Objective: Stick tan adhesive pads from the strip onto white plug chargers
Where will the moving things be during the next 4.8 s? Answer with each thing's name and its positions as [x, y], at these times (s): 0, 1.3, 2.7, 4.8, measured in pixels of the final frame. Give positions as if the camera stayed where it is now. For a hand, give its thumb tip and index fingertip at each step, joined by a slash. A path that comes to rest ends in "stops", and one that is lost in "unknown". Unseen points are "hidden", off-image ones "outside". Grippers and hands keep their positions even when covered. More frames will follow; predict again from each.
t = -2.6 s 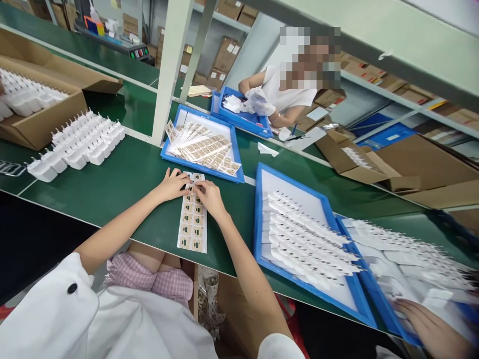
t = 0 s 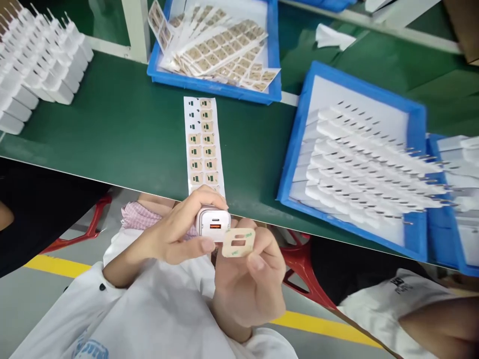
tan adhesive pad: [239, 242] [222, 231] [220, 227] hidden
left hand: [220, 254]/[228, 215] [225, 249]/[233, 216] [226, 241]/[232, 220] unknown
right hand: [254, 247]/[247, 264] [231, 234]/[232, 251] [227, 234]/[229, 249] unknown

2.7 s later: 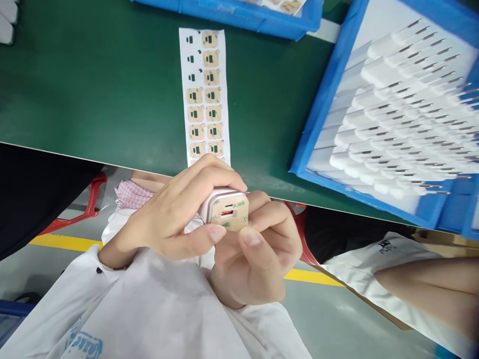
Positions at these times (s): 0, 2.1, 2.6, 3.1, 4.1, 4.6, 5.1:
white plug charger: [219, 207] hidden hidden hidden [212, 209] [211, 209] [210, 217]
tan adhesive pad: [230, 211] hidden hidden hidden [217, 210] [216, 209] [215, 218]

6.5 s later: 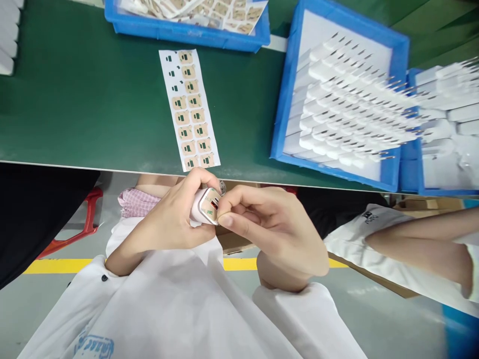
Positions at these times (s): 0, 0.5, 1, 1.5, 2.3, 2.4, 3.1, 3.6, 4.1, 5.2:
white plug charger: [206, 206] [208, 207] [203, 207] [203, 202] [204, 205] [204, 206] [206, 210] [208, 213] [209, 213] [214, 222]
tan adhesive pad: [211, 204] [212, 205] [208, 206] [206, 201] [209, 204] [209, 204] [211, 209] [214, 211] stops
left hand: [204, 222]/[214, 193] [224, 225]/[212, 195] [223, 229]/[209, 195] [222, 219]/[205, 190] [210, 221]/[206, 192] [208, 221]/[206, 193] [201, 223]/[210, 196] [205, 232]/[214, 203] [216, 233]/[215, 202] [205, 231]/[215, 207]
right hand: [214, 210]/[224, 225] [218, 221]/[213, 234] [216, 222]/[210, 232] [219, 217]/[209, 231] [222, 217]/[217, 230] [224, 213]/[220, 228] [225, 212]/[228, 232] [223, 220]/[225, 233] [223, 220]/[218, 239] [214, 199]/[220, 214]

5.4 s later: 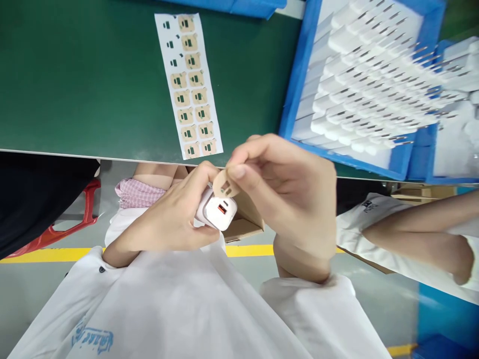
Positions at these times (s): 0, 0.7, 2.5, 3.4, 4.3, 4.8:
white plug charger: [218, 210] [214, 174] hidden hidden hidden hidden
left hand: [208, 221]/[220, 199] [226, 192]/[219, 160] [177, 89]/[181, 57] [176, 95]/[180, 75] outside outside
right hand: [224, 161]/[226, 176] [224, 186]/[227, 183] unknown

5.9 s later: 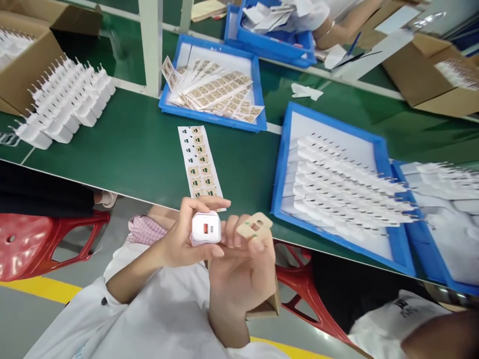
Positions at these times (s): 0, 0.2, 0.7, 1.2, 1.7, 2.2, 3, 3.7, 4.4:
white plug charger: [206, 228] [225, 241] [211, 234] [203, 241] [201, 239] [201, 239] [205, 235] [209, 232] [219, 243]
tan adhesive pad: [254, 226] [289, 227] [238, 240] [214, 248] [211, 245] [211, 244] [211, 240] [210, 233] [221, 245]
left hand: [219, 255]/[215, 212] [231, 277]/[238, 208] [220, 268]/[222, 222] [215, 270]/[223, 235] [215, 267]/[220, 234] [215, 269]/[218, 233] [213, 252]/[218, 229] [202, 242]/[221, 227] [197, 292]/[232, 234]
right hand: [255, 233]/[244, 253] [276, 231]/[264, 252] [243, 242]/[247, 264] [220, 250]/[226, 270] [217, 249]/[221, 267] [215, 247]/[221, 266] [215, 244]/[219, 260] [201, 233]/[212, 242] [232, 232]/[230, 254]

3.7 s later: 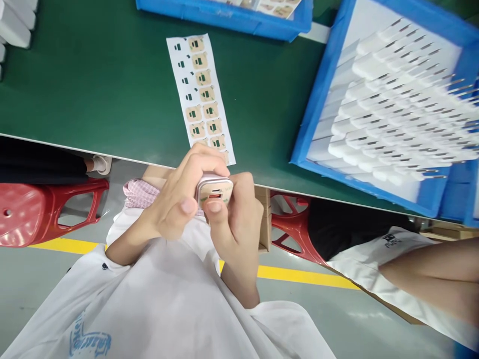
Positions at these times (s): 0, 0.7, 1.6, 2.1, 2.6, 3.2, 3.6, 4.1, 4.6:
white plug charger: [215, 191] [229, 206] [215, 198] [211, 192] [215, 192] [217, 197] [217, 201] [219, 205] [214, 193]
tan adhesive pad: [216, 192] [232, 208] [217, 200] [212, 194] [217, 191] [220, 196] [220, 199] [222, 193] [257, 202]
left hand: [205, 210]/[232, 183] [199, 280]/[249, 192] [189, 204]/[219, 195] [195, 183]/[215, 192] [199, 165]/[216, 182] [207, 168]/[214, 188] [211, 172]/[215, 192] [212, 178]/[215, 193] [192, 172]/[218, 180]
right hand: [203, 194]/[217, 204] [251, 189]/[242, 215] [209, 209]/[230, 217] [203, 204]/[215, 209] [213, 209]/[213, 216] [228, 205]/[217, 219] [226, 204]/[222, 215] [236, 190]/[223, 200] [258, 199]/[255, 202]

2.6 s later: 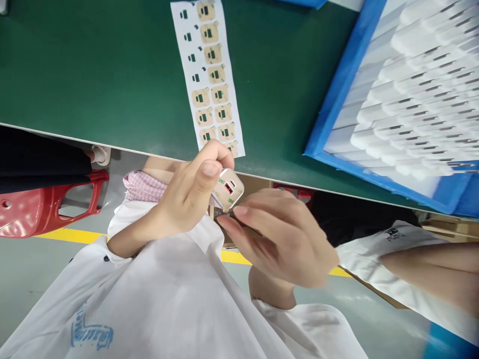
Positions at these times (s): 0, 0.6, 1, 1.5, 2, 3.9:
white plug charger: [227, 188] [229, 195] [228, 199] [231, 204] [227, 191] hidden
tan adhesive pad: [229, 187] [231, 194] [232, 196] [234, 189] [262, 196] hidden
left hand: [211, 157]/[225, 177] [221, 162]/[224, 183] [226, 166]/[224, 187] [228, 174]/[224, 188] [203, 166]/[230, 174] [200, 99]/[202, 61]
right hand: [221, 207]/[222, 214] [240, 203]/[228, 219] [237, 202]/[234, 215] [250, 186]/[236, 198] [264, 192]/[260, 196] unknown

